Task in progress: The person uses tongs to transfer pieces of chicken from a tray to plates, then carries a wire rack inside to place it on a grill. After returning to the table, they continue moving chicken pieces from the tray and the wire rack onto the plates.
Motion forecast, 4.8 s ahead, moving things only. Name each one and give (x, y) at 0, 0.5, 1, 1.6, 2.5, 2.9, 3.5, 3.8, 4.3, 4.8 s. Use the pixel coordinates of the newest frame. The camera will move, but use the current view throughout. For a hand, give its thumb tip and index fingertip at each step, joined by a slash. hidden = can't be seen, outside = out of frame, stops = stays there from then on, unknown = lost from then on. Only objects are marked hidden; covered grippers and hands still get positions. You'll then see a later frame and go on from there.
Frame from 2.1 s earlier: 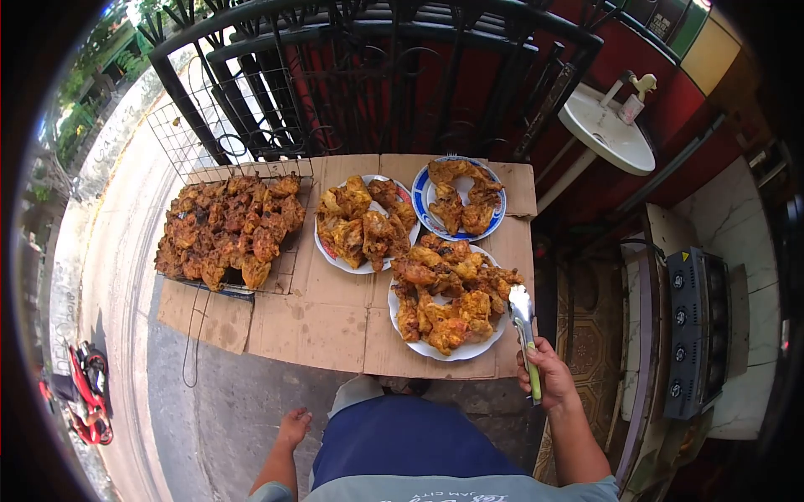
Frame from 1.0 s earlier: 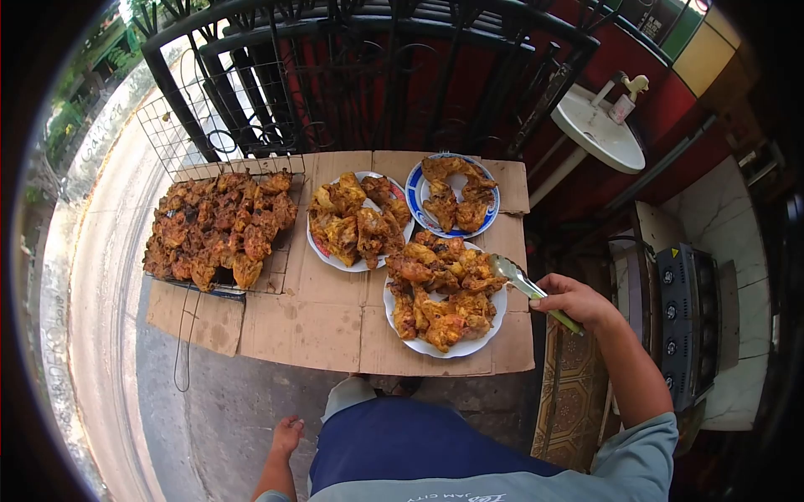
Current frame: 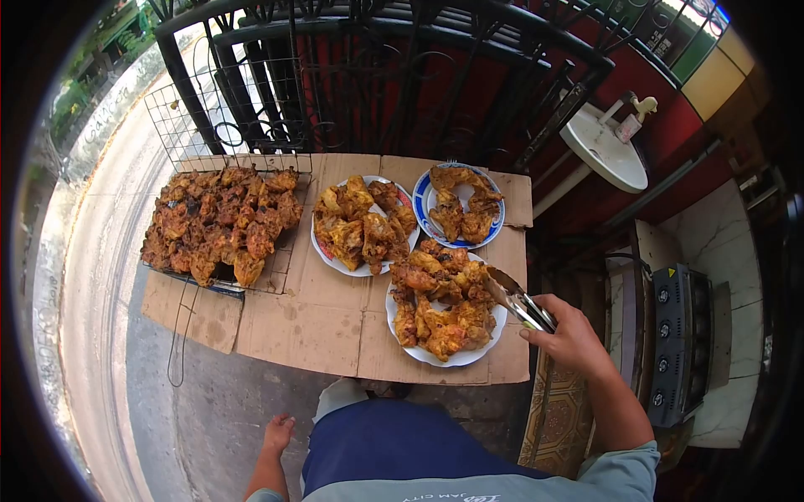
metal tongs with green handle: (523, 305) (535, 303) (530, 317) (508, 318) (400, 318) (293, 277) (235, 243) (218, 245) (194, 222) (215, 207)
left hand: (293, 421)/(288, 416) (293, 427)/(289, 422) (294, 428)/(289, 424) (292, 424)/(288, 419) (277, 425)/(272, 422) (227, 409)/(224, 403) (214, 392)/(214, 390) stops
right hand: (529, 332)/(536, 302) (541, 325)/(535, 304) (535, 341)/(539, 318) (520, 350)/(528, 311) (412, 346)/(409, 317) (289, 290)/(302, 287) (224, 258)/(252, 246) (206, 264)/(236, 246) (183, 237)/(211, 214) (204, 231)/(231, 203)

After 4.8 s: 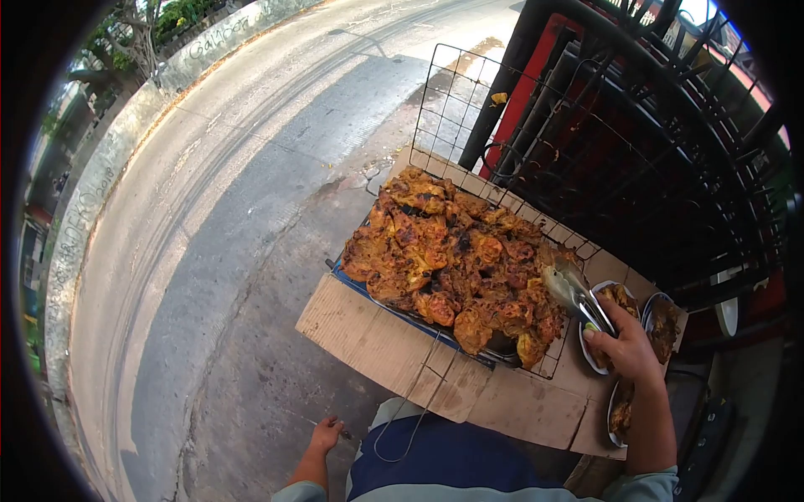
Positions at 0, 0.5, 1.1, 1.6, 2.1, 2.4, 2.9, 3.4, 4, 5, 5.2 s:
metal tongs with green handle: (583, 304) (532, 383) (490, 337) (488, 337) (556, 343) (563, 347) (572, 336) (587, 343) (544, 379) (580, 342) (563, 327)
charred orange grilled chicken piece: (436, 307) (436, 307) (436, 307) (438, 311) (505, 292) (519, 293) (527, 294) (544, 292) (531, 317) (541, 315) (526, 321)
left hand: (342, 423)/(335, 419) (346, 418)/(339, 412) (347, 422)/(340, 417) (348, 424)/(340, 418) (338, 416)/(330, 410) (342, 410)/(333, 402) (339, 419)/(331, 412) (345, 418)/(336, 412) stops
right hand: (588, 337)/(594, 304) (551, 407)/(542, 384) (513, 354)/(507, 316) (521, 351)/(516, 332) (567, 376)/(575, 334) (573, 381)/(586, 338) (572, 367)/(591, 323) (601, 355)/(579, 346) (549, 409)/(567, 365) (588, 360)/(574, 346) (568, 362)/(576, 329)

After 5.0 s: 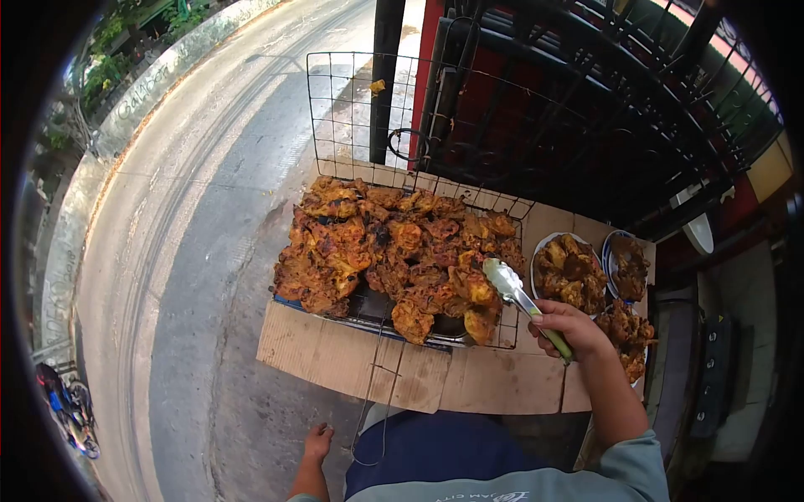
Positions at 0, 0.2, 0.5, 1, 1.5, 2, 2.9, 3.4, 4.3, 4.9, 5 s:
metal tongs with green handle: (526, 305) (497, 296) (505, 343) (549, 312) (439, 306) (552, 303) (552, 251) (551, 245) (427, 282) (551, 302) (603, 313)
charred orange grilled chicken piece: (476, 289) (457, 299) (457, 299) (493, 266) (383, 278) (380, 273) (380, 273) (380, 273) (380, 273) (487, 270) (543, 266)
right hand: (538, 323)/(524, 310) (511, 331)/(516, 293) (517, 375)/(532, 330) (561, 340)/(551, 310) (452, 336)/(452, 308) (559, 318)/(552, 305) (553, 256)/(556, 259) (553, 256)/(551, 247) (446, 310)/(447, 279) (571, 328)/(551, 305) (618, 334)/(601, 311)

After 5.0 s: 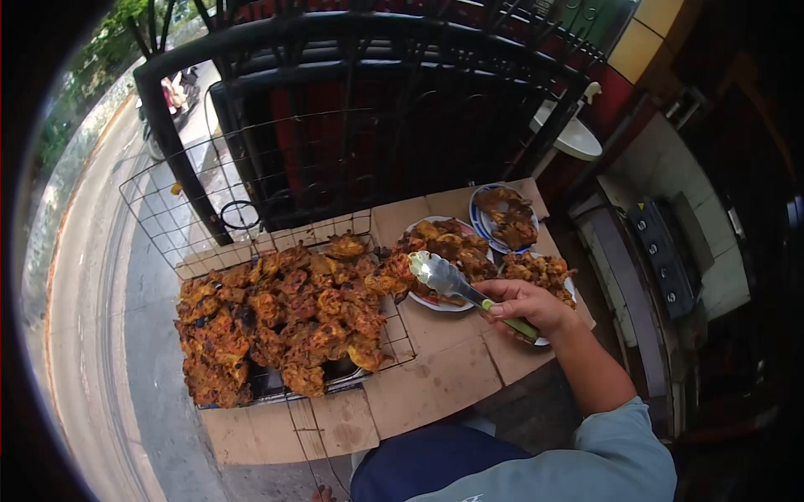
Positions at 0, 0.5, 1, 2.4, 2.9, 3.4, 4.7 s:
metal tongs with green handle: (470, 294) (630, 275) (621, 281) (595, 298) (593, 293) (591, 289) (602, 298)
charred orange grilled chicken piece: (391, 275) (596, 248) (588, 262) (558, 288) (561, 286) (563, 283) (571, 281)
left hand: (326, 481)/(326, 477) (359, 476)/(350, 465) (416, 464)/(402, 465) (443, 458)/(427, 459) stops
right hand: (495, 310)/(472, 291) (642, 287)/(626, 276) (636, 290)/(617, 281) (611, 311)/(593, 299) (609, 309)/(594, 292) (603, 307)/(597, 280) (617, 305)/(597, 302)

